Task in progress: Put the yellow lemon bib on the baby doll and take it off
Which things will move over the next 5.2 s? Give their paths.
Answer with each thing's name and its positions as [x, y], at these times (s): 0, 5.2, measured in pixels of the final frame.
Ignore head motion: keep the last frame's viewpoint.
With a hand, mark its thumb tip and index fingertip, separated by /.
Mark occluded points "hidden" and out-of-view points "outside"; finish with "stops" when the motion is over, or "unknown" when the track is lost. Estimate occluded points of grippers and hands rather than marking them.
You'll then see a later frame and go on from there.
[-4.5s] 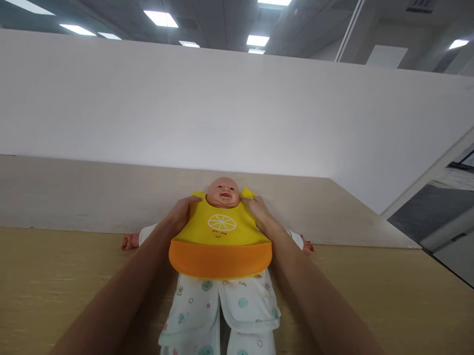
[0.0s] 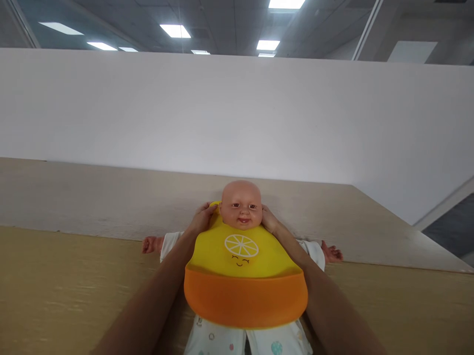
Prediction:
left hand: [221, 207]/[218, 206] [218, 213]/[211, 218]

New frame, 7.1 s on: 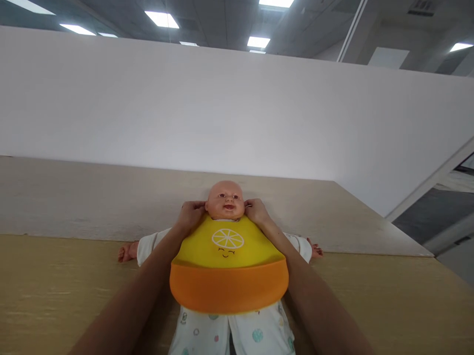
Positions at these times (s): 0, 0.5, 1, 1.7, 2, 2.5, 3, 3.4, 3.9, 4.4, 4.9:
yellow lemon bib with orange pocket: [228, 256] [228, 255] [226, 252] [225, 248] [224, 249] [227, 246] [227, 241] [227, 241] [229, 248] [226, 243] [226, 243]
left hand: [208, 208]/[212, 208] [210, 210]/[215, 211] [208, 211]/[210, 212] [207, 209]/[211, 213] [208, 209]/[211, 212] [206, 218]/[207, 214] [206, 215]/[204, 212] [195, 215]/[196, 209] [187, 273]/[195, 256] [160, 259]/[164, 241] [159, 255]/[166, 241]
right hand: [246, 211]/[240, 211] [245, 212]/[243, 215] [245, 212]/[243, 213] [243, 213]/[238, 200] [243, 214]/[237, 202] [251, 223]/[248, 210] [253, 218]/[252, 211] [254, 218]/[253, 211] [274, 269]/[268, 244] [296, 263]/[294, 242] [298, 260]/[292, 240]

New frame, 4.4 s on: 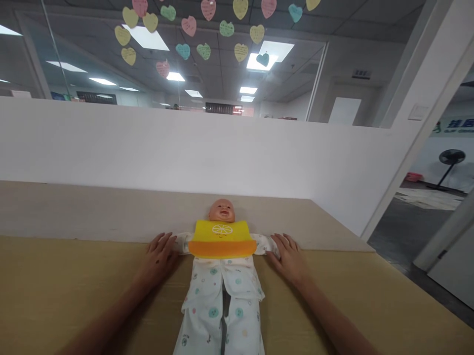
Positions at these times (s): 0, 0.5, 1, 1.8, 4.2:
left hand: [175, 252]/[178, 240] [174, 250]/[178, 241] [182, 309]/[189, 276] [183, 300]/[188, 290] unknown
right hand: [270, 253]/[269, 240] [273, 254]/[269, 240] [263, 306]/[253, 270] [248, 294]/[250, 273] [251, 299]/[250, 277]

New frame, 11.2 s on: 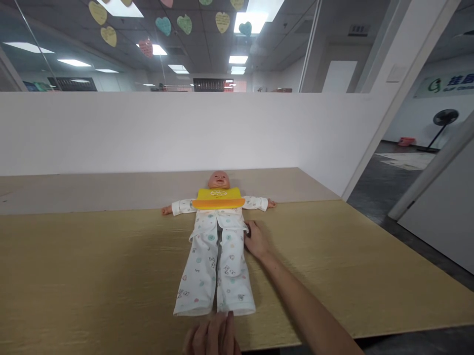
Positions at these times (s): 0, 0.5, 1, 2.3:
yellow lemon bib with orange pocket: [218, 198] [218, 198] [218, 198] [220, 245]
baby doll in white patterned pajamas: [218, 218] [218, 218] [218, 218] [220, 261]
right hand: [245, 233]/[243, 224] [255, 228]/[249, 219] unknown

